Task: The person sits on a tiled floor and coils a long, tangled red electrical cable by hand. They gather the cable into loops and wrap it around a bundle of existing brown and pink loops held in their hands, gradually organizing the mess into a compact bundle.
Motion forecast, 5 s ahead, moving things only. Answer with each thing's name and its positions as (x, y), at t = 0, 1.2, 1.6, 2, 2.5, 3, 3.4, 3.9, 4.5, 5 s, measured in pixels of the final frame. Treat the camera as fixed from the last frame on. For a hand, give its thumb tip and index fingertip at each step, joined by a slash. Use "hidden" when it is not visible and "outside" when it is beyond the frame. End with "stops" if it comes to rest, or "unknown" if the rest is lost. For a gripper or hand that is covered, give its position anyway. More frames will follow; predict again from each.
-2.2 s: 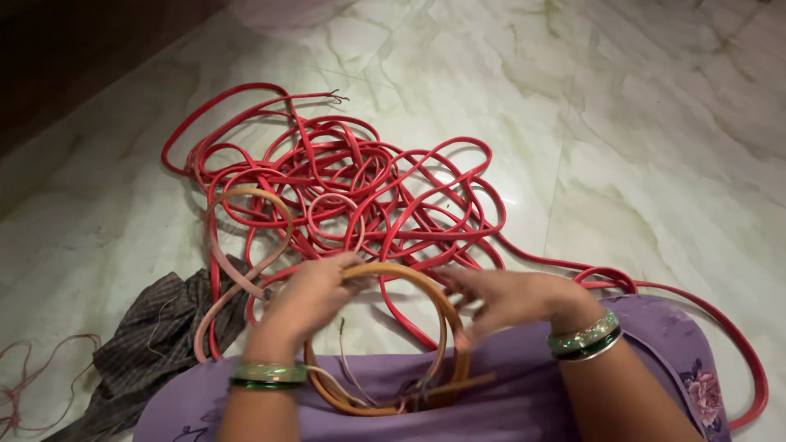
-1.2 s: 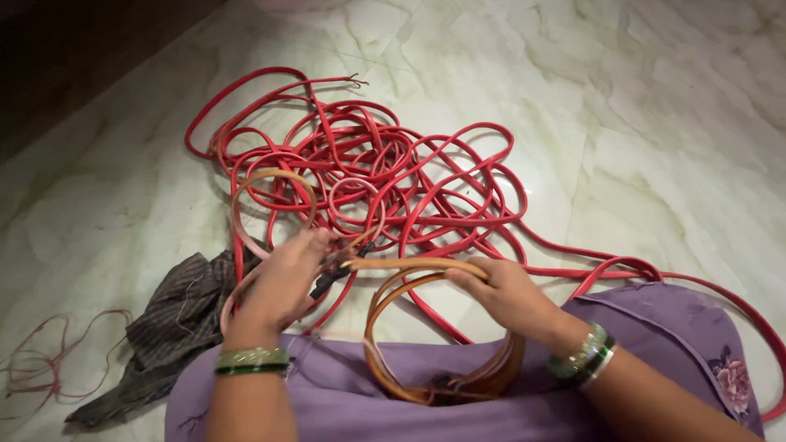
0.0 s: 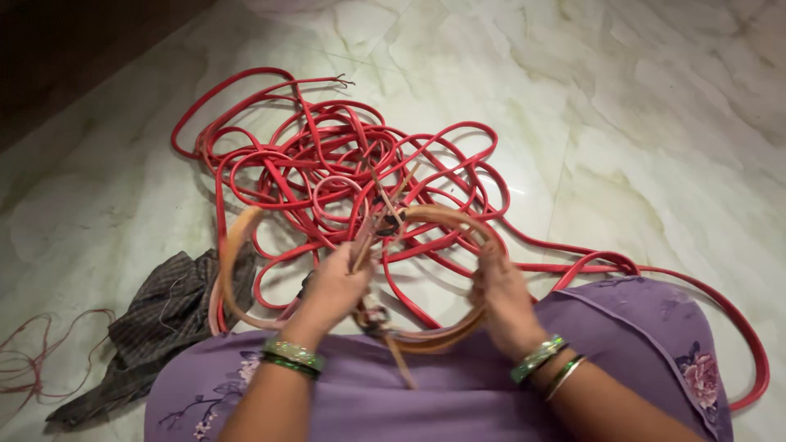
coil of brown and pink cable: (427, 280) (405, 314) (419, 303) (423, 296) (477, 278) (505, 242) (497, 264) (494, 235) (463, 243) (398, 225)
left hand: (373, 264)/(368, 263) (394, 303)/(388, 277) (376, 300)/(325, 247) (327, 292)/(319, 290) (316, 246)/(297, 240) (371, 295)/(347, 299) (315, 247)/(301, 239) (370, 228)/(361, 225) (435, 257)/(376, 209) (317, 203)/(306, 178)
right hand: (492, 243)/(474, 266) (409, 294)/(418, 283) (423, 271)/(434, 260) (433, 267)/(438, 249) (513, 265)/(515, 241) (546, 214)/(550, 207) (531, 238)/(535, 227) (551, 211)/(552, 210) (526, 225)/(522, 218) (456, 231)/(452, 243)

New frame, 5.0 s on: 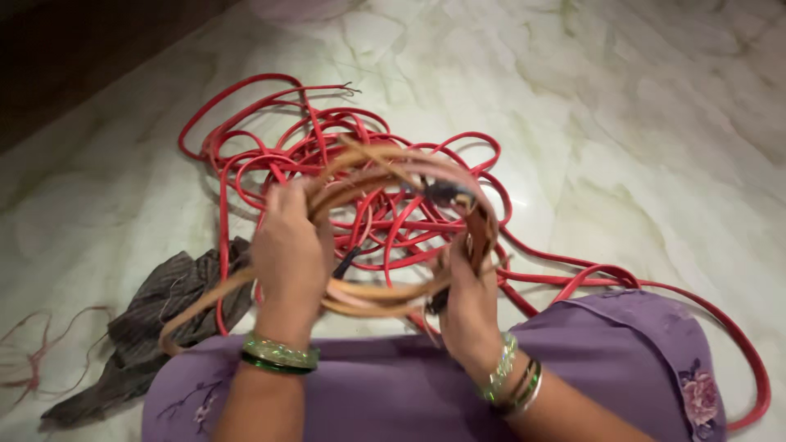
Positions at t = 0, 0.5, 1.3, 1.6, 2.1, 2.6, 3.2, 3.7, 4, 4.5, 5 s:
coil of brown and pink cable: (399, 233) (416, 310) (410, 314) (407, 337) (414, 336) (416, 325) (418, 323) (418, 322) (425, 326) (435, 316) (446, 310)
left hand: (322, 209)/(313, 186) (366, 249)/(373, 232) (374, 256)/(376, 250) (391, 278)/(391, 267) (400, 288)/(402, 281) (388, 301)/(376, 278) (382, 285)/(380, 271) (385, 276)/(377, 260) (354, 294)/(343, 286) (357, 259)/(370, 224) (367, 285)/(347, 291)
right hand: (456, 240)/(452, 253) (437, 342)/(415, 352) (481, 363)/(533, 341) (414, 342)/(399, 254) (418, 310)/(417, 271) (409, 307)/(426, 274) (411, 301)/(437, 282) (405, 294)/(435, 283) (417, 293)/(445, 281) (440, 282)/(455, 272) (458, 268)/(472, 265)

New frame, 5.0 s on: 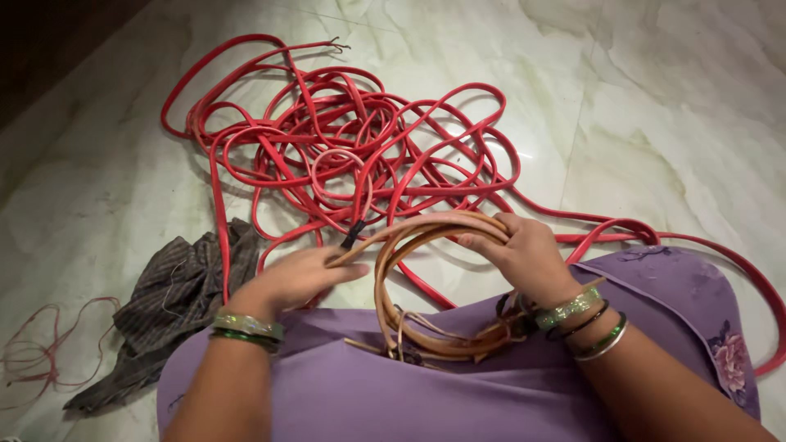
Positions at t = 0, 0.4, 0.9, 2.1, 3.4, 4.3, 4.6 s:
coil of brown and pink cable: (452, 287) (446, 267) (451, 255) (427, 210) (424, 248) (420, 256) (436, 236)
left hand: (364, 268)/(344, 274) (357, 238)/(341, 251) (324, 280)/(336, 293) (378, 236)/(374, 230) (435, 250)/(423, 226) (403, 270)/(404, 218) (388, 266)/(385, 207)
right hand: (462, 241)/(477, 236) (477, 214)/(474, 221) (491, 194)/(491, 211) (514, 185)/(487, 216) (432, 235)/(433, 214) (448, 239)/(443, 219) (475, 205)/(468, 186)

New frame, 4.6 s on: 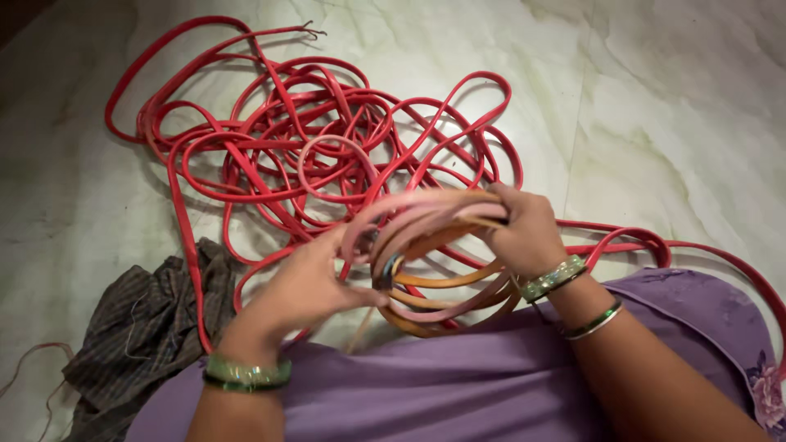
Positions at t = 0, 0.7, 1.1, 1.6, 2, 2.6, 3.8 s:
coil of brown and pink cable: (440, 260) (447, 243) (445, 245) (438, 239) (432, 243) (406, 256) (427, 257)
left hand: (389, 301)/(382, 228) (380, 265)/(343, 262) (350, 281)/(353, 272) (375, 270)/(375, 255) (371, 258)/(366, 255) (335, 214)/(330, 212) (283, 217)/(311, 218)
right hand: (481, 221)/(472, 199) (490, 201)/(492, 183) (485, 207)/(487, 188) (484, 211)/(484, 185) (481, 219)/(476, 188) (442, 234)/(440, 223) (476, 224)/(470, 209)

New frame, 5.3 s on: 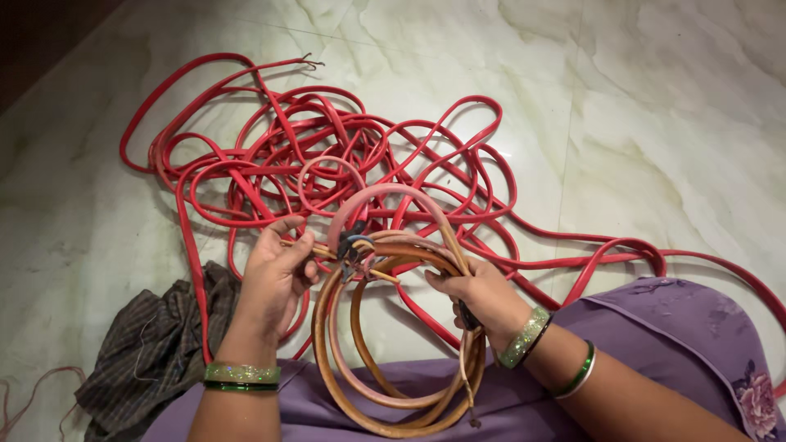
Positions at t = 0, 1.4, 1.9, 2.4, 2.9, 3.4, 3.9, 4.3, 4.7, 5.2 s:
coil of brown and pink cable: (399, 322) (434, 265) (428, 266) (415, 285) (424, 282) (459, 265) (536, 224) (503, 235) (468, 261) (451, 260)
long tangled red cable: (334, 176) (334, 176) (334, 176) (334, 176) (325, 179) (331, 180) (339, 185) (340, 189) (333, 190) (327, 189)
left hand: (308, 235)/(301, 223) (357, 279)/(350, 267) (362, 278)/(356, 274) (364, 269)/(301, 200) (318, 216)/(318, 237) (365, 263)/(366, 243) (391, 261)/(384, 302) (378, 276)/(380, 247) (409, 311)/(348, 235) (393, 291)/(377, 253)
right hand: (428, 278)/(428, 272) (473, 234)/(472, 225) (466, 240)/(465, 229) (457, 261)/(446, 232) (475, 255)/(464, 227) (531, 238)/(520, 207) (612, 195)/(614, 188) (582, 203)/(581, 203) (531, 248)/(532, 245) (515, 266)/(516, 251)

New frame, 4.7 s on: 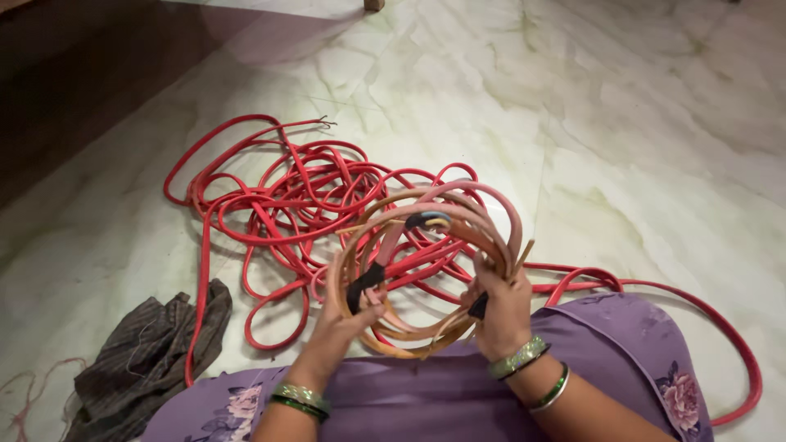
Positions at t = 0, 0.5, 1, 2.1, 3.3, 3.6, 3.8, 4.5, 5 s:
coil of brown and pink cable: (430, 270) (418, 271) (406, 310) (417, 344) (411, 350) (409, 353) (411, 353) (410, 353) (425, 349)
left hand: (382, 307)/(340, 250) (372, 295)/(363, 266) (341, 302)/(342, 262) (360, 305)/(376, 278) (350, 307)/(336, 309) (370, 267)/(338, 265) (383, 254)/(345, 247) (329, 295)/(337, 279) (323, 288)/(314, 288)
right hand: (478, 261)/(480, 259) (467, 275)/(468, 265) (434, 341)/(432, 344) (462, 435)/(444, 431) (433, 329)/(413, 287) (425, 335)/(428, 312) (419, 323)/(427, 313) (423, 321)/(435, 318) (450, 317)/(460, 317)

